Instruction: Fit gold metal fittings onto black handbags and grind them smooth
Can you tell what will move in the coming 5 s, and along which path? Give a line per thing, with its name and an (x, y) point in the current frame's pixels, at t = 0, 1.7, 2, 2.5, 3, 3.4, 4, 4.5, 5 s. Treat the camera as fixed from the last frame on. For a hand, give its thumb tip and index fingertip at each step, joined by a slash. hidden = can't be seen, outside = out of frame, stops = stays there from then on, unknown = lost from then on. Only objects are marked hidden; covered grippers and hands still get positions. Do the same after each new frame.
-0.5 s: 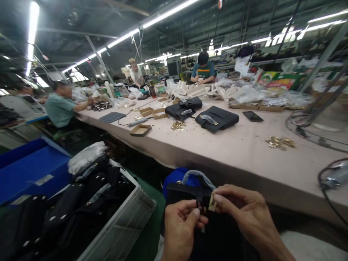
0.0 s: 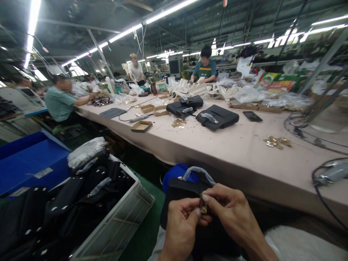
black handbag with wrapped handle: (202, 223) (202, 235) (203, 232) (206, 237) (206, 242) (206, 246) (205, 252) (206, 258) (207, 257)
gold metal clasp fitting: (203, 205) (201, 228) (202, 219) (203, 198) (205, 200) hidden hidden hidden hidden
right hand: (203, 196)/(203, 202) (214, 232)/(198, 224) (212, 221)/(200, 223) (205, 202)/(205, 213) (209, 203)/(209, 215) (205, 201)/(208, 216) (204, 200)/(210, 217) (206, 205)/(212, 221) (206, 205)/(214, 222)

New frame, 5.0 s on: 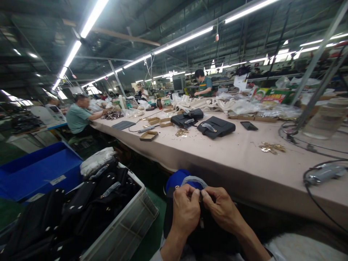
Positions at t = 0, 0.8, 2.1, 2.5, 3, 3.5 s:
black handbag with wrapped handle: (202, 231) (201, 229) (200, 230) (200, 227) (201, 224) (203, 223)
left hand: (197, 190)/(200, 199) (200, 198)/(201, 198) (195, 204)/(193, 192) (195, 202)/(195, 192) (197, 202)/(195, 195) (198, 191)/(200, 197)
right hand: (202, 191)/(208, 206) (202, 192)/(208, 205) (201, 202)/(203, 209) (201, 202)/(203, 205) (198, 193)/(201, 202) (201, 193)/(202, 204)

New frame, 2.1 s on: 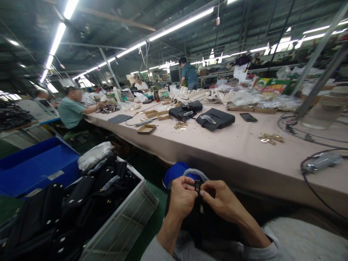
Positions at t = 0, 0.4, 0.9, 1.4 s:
black handbag with wrapped handle: (201, 219) (201, 216) (202, 213) (204, 213)
left hand: (196, 194)/(194, 183) (196, 192)/(195, 183) (198, 192)/(196, 186) (199, 182)/(201, 188)
right hand: (202, 193)/(205, 199) (202, 192)/(204, 196) (199, 184)/(201, 192) (202, 184)/(203, 194)

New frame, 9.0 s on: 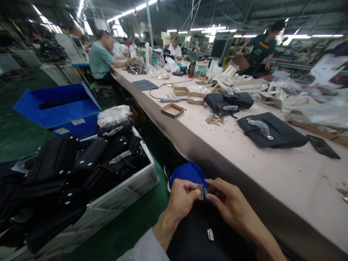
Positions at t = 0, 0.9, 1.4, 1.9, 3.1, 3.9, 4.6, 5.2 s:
black handbag with wrapped handle: (206, 232) (220, 235) (224, 235) (220, 230) (217, 234) stops
gold metal backing plate: (201, 192) (210, 195) (212, 192) (210, 190) (208, 188) (206, 184) (207, 186) (208, 188)
left hand: (202, 192)/(203, 194) (209, 199)/(212, 198) (210, 200)/(214, 196) (207, 195)/(213, 194) (207, 192)/(207, 186) (206, 188)/(207, 185) (207, 188)/(207, 186) (207, 190)/(207, 188)
right hand: (207, 194)/(201, 187) (215, 199)/(209, 194) (215, 198)/(210, 192) (214, 194)/(208, 188) (209, 183)/(206, 183) (208, 190)/(205, 182) (210, 186)/(206, 184) (210, 185)/(207, 185)

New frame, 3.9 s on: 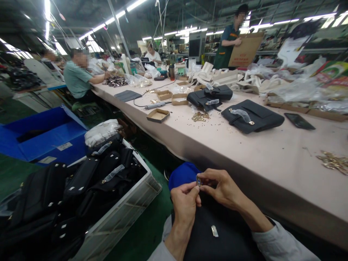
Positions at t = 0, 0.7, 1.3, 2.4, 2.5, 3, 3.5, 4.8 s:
black handbag with wrapped handle: (215, 228) (214, 227) (215, 227) (216, 228) (217, 228) (221, 229) stops
gold metal backing plate: (198, 182) (199, 183) (200, 185) (204, 189) (205, 189) (210, 194) (211, 195) (214, 195)
left hand: (199, 185)/(201, 183) (199, 186)/(201, 183) (200, 188)/(201, 185) (205, 192)/(207, 190) (206, 193)/(207, 191) (211, 196)/(210, 195) (211, 197)/(212, 195) (215, 198)/(214, 195)
right hand: (200, 187)/(197, 180) (201, 183)/(197, 182) (200, 182)/(199, 182) (206, 186)/(202, 184) (207, 187)/(204, 185) (213, 190)/(208, 188) (216, 192)/(207, 190) (218, 194)/(209, 190)

